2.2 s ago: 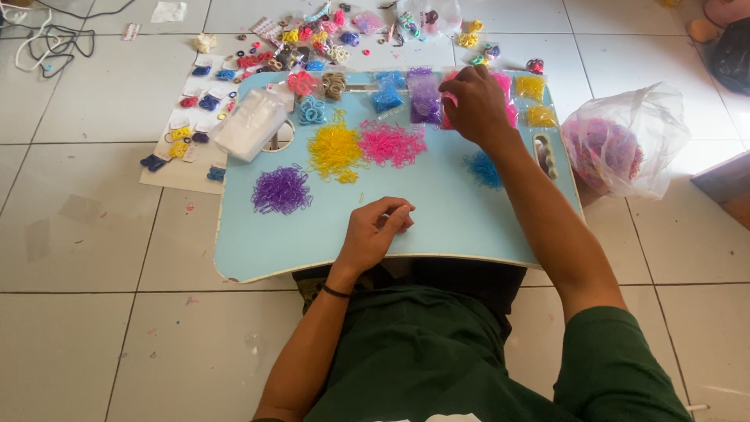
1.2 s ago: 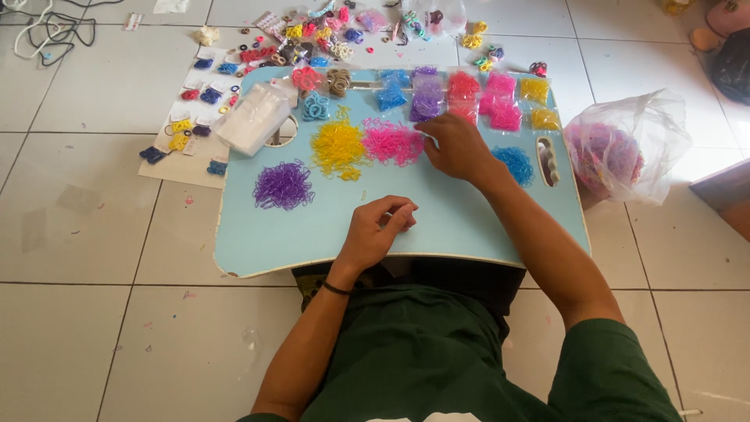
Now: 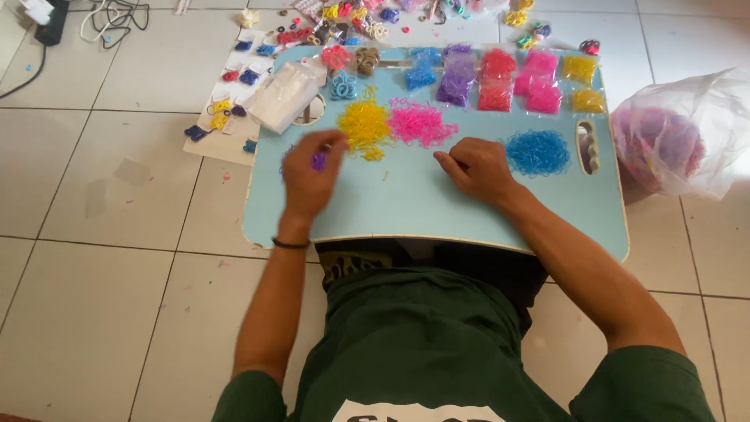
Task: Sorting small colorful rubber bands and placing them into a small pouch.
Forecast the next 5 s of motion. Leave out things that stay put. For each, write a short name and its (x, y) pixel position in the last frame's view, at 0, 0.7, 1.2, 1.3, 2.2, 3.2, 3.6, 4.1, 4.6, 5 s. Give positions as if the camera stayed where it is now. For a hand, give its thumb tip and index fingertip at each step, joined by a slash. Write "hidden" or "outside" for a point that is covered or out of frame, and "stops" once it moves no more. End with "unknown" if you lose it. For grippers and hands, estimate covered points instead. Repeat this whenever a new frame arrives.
small clear plastic pouch: hidden hidden (269, 93) (266, 87) (257, 70) (203, 26) (203, 14) (405, 123) (434, 172) (432, 193)
left hand: (343, 141)/(344, 136) (284, 95)/(278, 95) (274, 87)/(271, 89) (271, 84)/(267, 86) (242, 58)/(238, 44) (172, 23)/(168, 11) (180, 32)/(185, 7) (388, 108)/(388, 90) (427, 186)/(423, 174) (428, 182)/(420, 200)
right hand: (438, 150)/(463, 172) (444, 148)/(464, 171) (444, 150)/(466, 171) (444, 150)/(467, 170) (442, 150)/(470, 166) (442, 150)/(470, 167) (442, 151)/(469, 168) (453, 150)/(437, 142) (449, 176)/(450, 169) (449, 199)/(450, 189)

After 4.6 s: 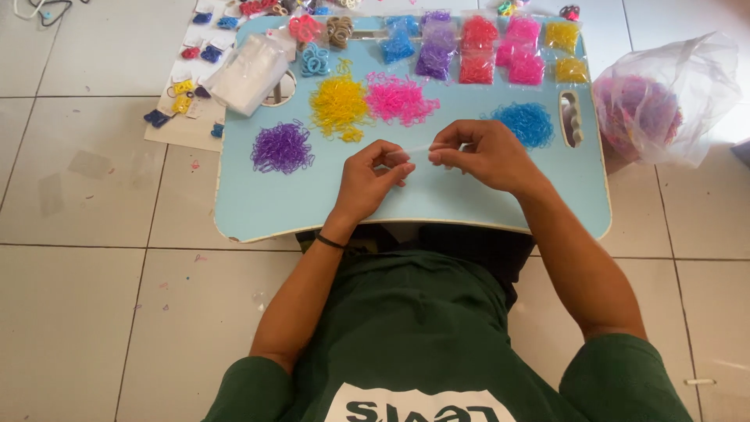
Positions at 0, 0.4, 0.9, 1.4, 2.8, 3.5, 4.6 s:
small clear plastic pouch: (417, 152) (416, 175) (424, 176) (425, 182) (429, 174) (429, 179) (425, 169)
left hand: (410, 168)/(405, 155) (411, 163)/(404, 183) (416, 170)/(407, 173) (421, 173)/(413, 185) (407, 169)/(405, 165) (419, 179)/(417, 166) (417, 177)/(420, 178)
right hand: (433, 157)/(433, 148) (434, 180)/(434, 170) (440, 178)/(440, 170) (437, 178)/(437, 175) (455, 172)/(462, 143) (429, 182)/(439, 149) (422, 168)/(433, 150)

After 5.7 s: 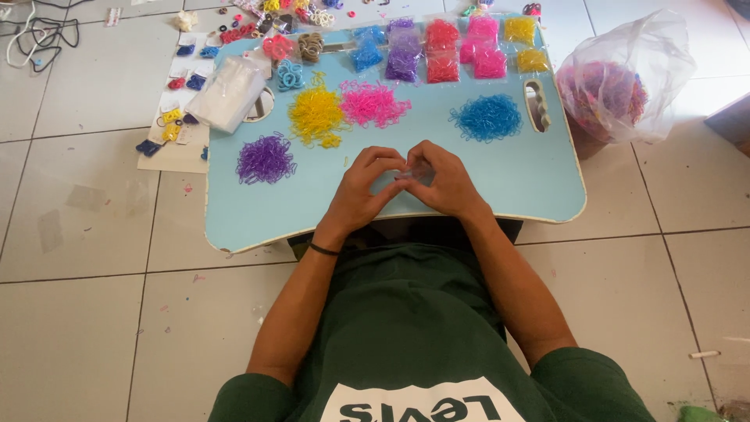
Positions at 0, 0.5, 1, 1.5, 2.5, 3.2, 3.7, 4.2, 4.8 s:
small clear plastic pouch: (412, 173) (398, 149) (392, 171) (403, 171) (364, 140) (371, 152) stops
left hand: (407, 182)/(407, 166) (398, 169)/(383, 153) (410, 185)/(404, 165) (411, 186)/(413, 162) (385, 151)/(373, 142) (383, 143)/(380, 146) (384, 144)/(379, 143) stops
right hand: (396, 181)/(409, 165) (400, 165)/(402, 158) (393, 179)/(399, 181) (397, 183)/(395, 180) (369, 107)/(370, 86) (378, 71)/(379, 71) (372, 104)/(370, 117) (370, 127)/(375, 122) (379, 89)/(383, 83)

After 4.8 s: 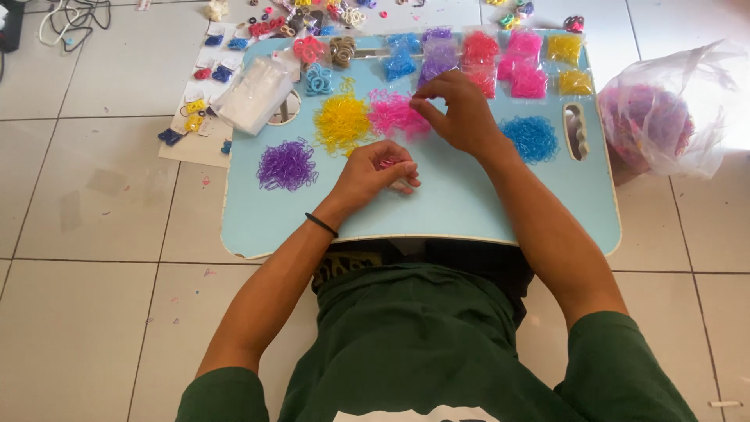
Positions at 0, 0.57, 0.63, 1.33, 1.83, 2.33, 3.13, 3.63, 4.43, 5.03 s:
small clear plastic pouch: (397, 175) (395, 172) (395, 171) (397, 172) (403, 167) (402, 167) (405, 159) (401, 166) stops
right hand: (411, 104)/(415, 96) (415, 98)/(415, 91) (413, 99)/(417, 92) (409, 115)/(407, 114) (405, 128)/(404, 133) (398, 164)/(401, 167) (395, 179)/(405, 181) (401, 139)/(400, 155) (416, 92)/(416, 89) (408, 109)/(402, 135)

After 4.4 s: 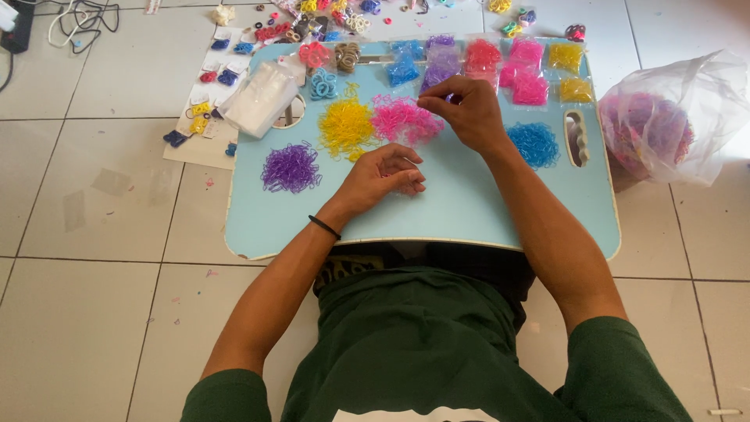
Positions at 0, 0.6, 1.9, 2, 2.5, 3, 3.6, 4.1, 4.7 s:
right hand: (420, 99)/(420, 96) (412, 115)/(406, 141) (423, 109)/(418, 108) (419, 128)/(418, 129) (407, 155)/(406, 158) (421, 120)/(421, 114) (418, 120)/(413, 122) (409, 140)/(405, 134) (424, 109)/(423, 106)

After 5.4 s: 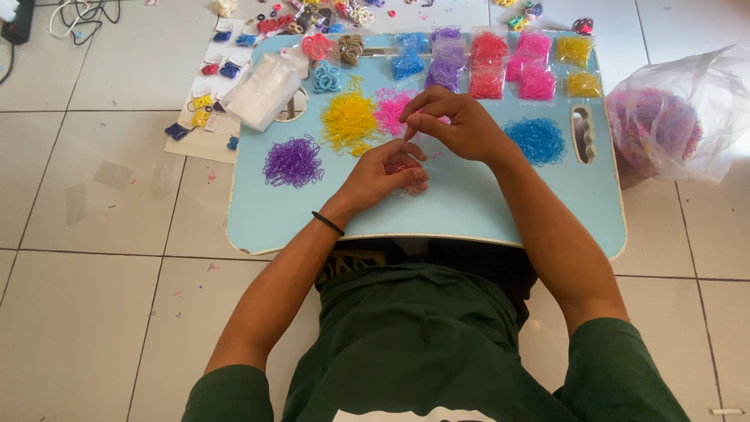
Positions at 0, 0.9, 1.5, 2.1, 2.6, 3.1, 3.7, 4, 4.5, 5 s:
small clear plastic pouch: (407, 171) (352, 138) (361, 135) (365, 140) (404, 182) (403, 184) (404, 182) (405, 180) (403, 185) (400, 185)
left hand: (422, 175)/(426, 159) (350, 114)/(348, 106) (362, 119)/(358, 110) (374, 126)/(371, 117) (425, 190)/(423, 170) (423, 191)/(421, 171) (423, 187)/(420, 172) (423, 186)/(420, 171) (418, 184)/(419, 173) (422, 189)/(422, 169)
right hand: (411, 118)/(407, 134) (400, 145)/(389, 144) (412, 114)/(400, 118) (420, 102)/(418, 119) (416, 116)/(424, 101) (425, 100)/(426, 99) (432, 92)/(435, 92) (424, 102)/(426, 103) (443, 106)/(445, 106) (435, 109)/(436, 105)

